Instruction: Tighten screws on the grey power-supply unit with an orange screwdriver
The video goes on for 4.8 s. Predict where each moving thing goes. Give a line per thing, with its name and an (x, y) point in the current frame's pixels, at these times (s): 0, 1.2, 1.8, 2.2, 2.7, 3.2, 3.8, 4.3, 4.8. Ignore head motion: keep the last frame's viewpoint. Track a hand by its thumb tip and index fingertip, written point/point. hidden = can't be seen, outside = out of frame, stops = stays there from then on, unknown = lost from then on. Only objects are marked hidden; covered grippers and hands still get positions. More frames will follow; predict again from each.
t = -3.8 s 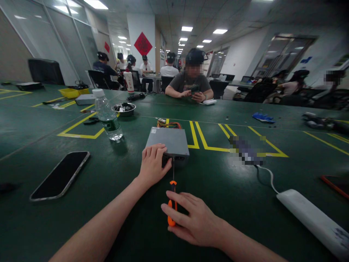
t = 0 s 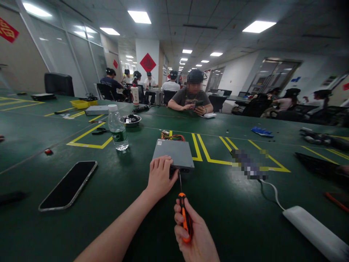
orange and black screwdriver: (183, 205) (194, 208) (198, 208) (199, 209) (196, 207) stops
right hand: (184, 195)/(178, 200) (196, 202)/(185, 203) (198, 200)/(192, 202) (200, 202)/(193, 202) (196, 203)/(193, 202) (196, 204)/(193, 204) (198, 207)/(191, 204) stops

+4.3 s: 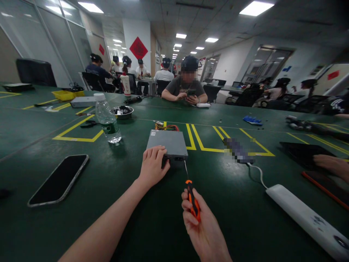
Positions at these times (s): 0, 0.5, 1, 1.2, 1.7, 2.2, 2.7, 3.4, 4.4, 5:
orange and black screwdriver: (190, 191) (189, 190) (188, 192) (189, 192) (189, 192) (192, 192) (182, 194) (178, 192) (178, 191) (173, 191)
left hand: (166, 160)/(167, 153) (166, 160)/(167, 153) (165, 160)/(166, 153) (165, 160)/(166, 153) (166, 161)/(167, 153) (166, 161)/(168, 153) (166, 160)/(167, 153) (166, 160)/(167, 153) (169, 159)/(166, 153) (172, 165)/(175, 165)
right hand: (191, 191)/(187, 190) (191, 192)/(186, 190) (189, 192)/(185, 192) (191, 192)/(182, 190) (188, 189)/(182, 190) (191, 190)/(184, 190) (184, 192)/(178, 194) (177, 188)/(174, 192) (175, 189)/(175, 191) (175, 188)/(171, 189)

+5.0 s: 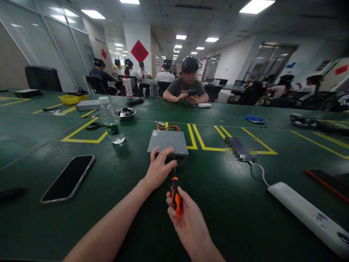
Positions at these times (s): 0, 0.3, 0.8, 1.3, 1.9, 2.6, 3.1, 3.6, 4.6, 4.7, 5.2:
orange and black screwdriver: (175, 188) (177, 188) (182, 186) (179, 186) (177, 187) (175, 187) (175, 187) (175, 187) (176, 188) stops
left hand: (174, 164)/(176, 164) (175, 163)/(176, 163) (170, 160)/(174, 148) stops
right hand: (177, 185)/(173, 187) (178, 223)/(168, 198) (181, 206)/(179, 208) (177, 214)/(177, 206) (174, 217)/(173, 206) (176, 216)/(169, 203) (173, 217)/(168, 201) (172, 219)/(168, 200) (176, 216)/(172, 197) (176, 217)/(174, 197) (175, 220)/(175, 195)

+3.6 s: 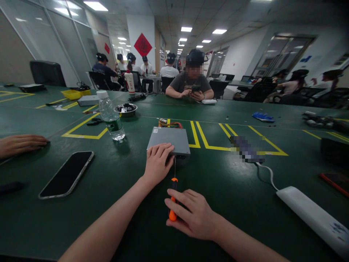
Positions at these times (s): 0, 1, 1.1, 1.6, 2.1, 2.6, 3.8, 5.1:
orange and black screwdriver: (174, 189) (176, 189) (177, 189) (179, 189) (178, 190) (176, 190) (184, 191) (194, 190)
right hand: (170, 224)/(167, 203) (174, 221)/(170, 199) (174, 222)/(173, 200) (173, 225)/(174, 198) (171, 226)/(172, 201) (172, 226)/(172, 201) (186, 229)/(180, 204) (196, 223)/(189, 202)

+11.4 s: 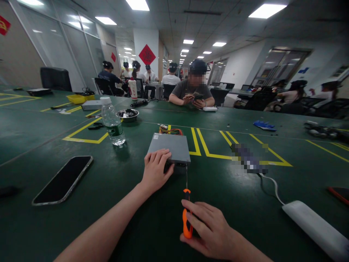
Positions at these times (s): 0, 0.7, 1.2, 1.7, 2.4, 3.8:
right hand: (187, 236)/(185, 219) (187, 237)/(180, 216) (186, 236)/(179, 217) (185, 236)/(178, 215) (185, 237)/(180, 216) (193, 234)/(184, 215)

